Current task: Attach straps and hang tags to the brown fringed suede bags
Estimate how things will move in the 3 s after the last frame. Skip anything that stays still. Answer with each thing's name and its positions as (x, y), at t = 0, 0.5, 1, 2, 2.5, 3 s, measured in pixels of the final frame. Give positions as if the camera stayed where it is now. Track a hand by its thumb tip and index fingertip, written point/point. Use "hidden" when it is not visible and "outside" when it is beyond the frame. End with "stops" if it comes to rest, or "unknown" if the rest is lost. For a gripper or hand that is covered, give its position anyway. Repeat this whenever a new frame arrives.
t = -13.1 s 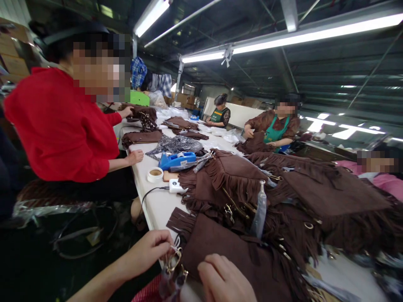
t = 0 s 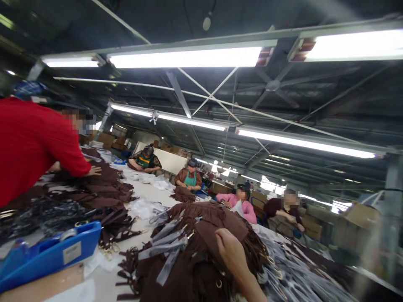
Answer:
brown fringed suede bag: (224, 231) (225, 225) (227, 242) stops
brown fringed suede bag: (189, 273) (189, 273) outside outside outside outside
right hand: (218, 236)/(213, 236) (205, 211)/(202, 216) unknown

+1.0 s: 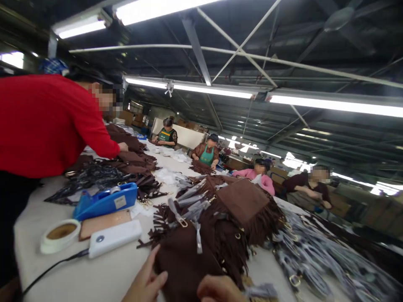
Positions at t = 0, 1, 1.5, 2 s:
brown fringed suede bag: (186, 264) outside outside outside
left hand: (162, 267)/(157, 248) (177, 275)/(189, 267) (178, 297)/(188, 281) (162, 262)/(157, 277)

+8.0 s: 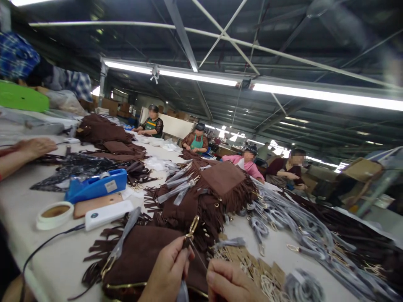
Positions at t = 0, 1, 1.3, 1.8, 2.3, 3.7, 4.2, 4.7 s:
brown fringed suede bag: (145, 260) (145, 260) (145, 260) (145, 260) (145, 260) (163, 262) stops
plastic-wrapped strap with gold clasps: (187, 256) (197, 263) (194, 260) (207, 266) (206, 269) hidden hidden (173, 252)
left hand: (194, 246)/(193, 259) (199, 258)/(203, 264) (199, 252)/(200, 257) (206, 254)/(214, 260) (206, 243)/(208, 253) (153, 227)/(158, 234) (156, 232)/(165, 236) (162, 226)/(167, 230)

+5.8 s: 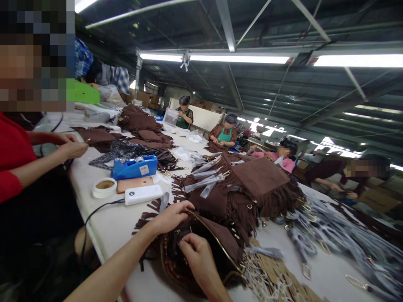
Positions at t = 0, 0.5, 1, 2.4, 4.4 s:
brown fringed suede bag: (205, 246) (207, 250) (206, 247) (206, 246) (204, 254)
plastic-wrapped strap with gold clasps: (181, 241) (180, 245) (178, 249) hidden (177, 276)
left hand: (184, 219)/(195, 216) (177, 239)/(187, 243) (181, 234)/(185, 239) (179, 231)/(180, 241) (172, 239)/(174, 247)
right hand: (181, 241)/(180, 252) (186, 239)/(184, 231) (189, 236)/(184, 254) (184, 239)/(179, 237) (190, 259)/(183, 253)

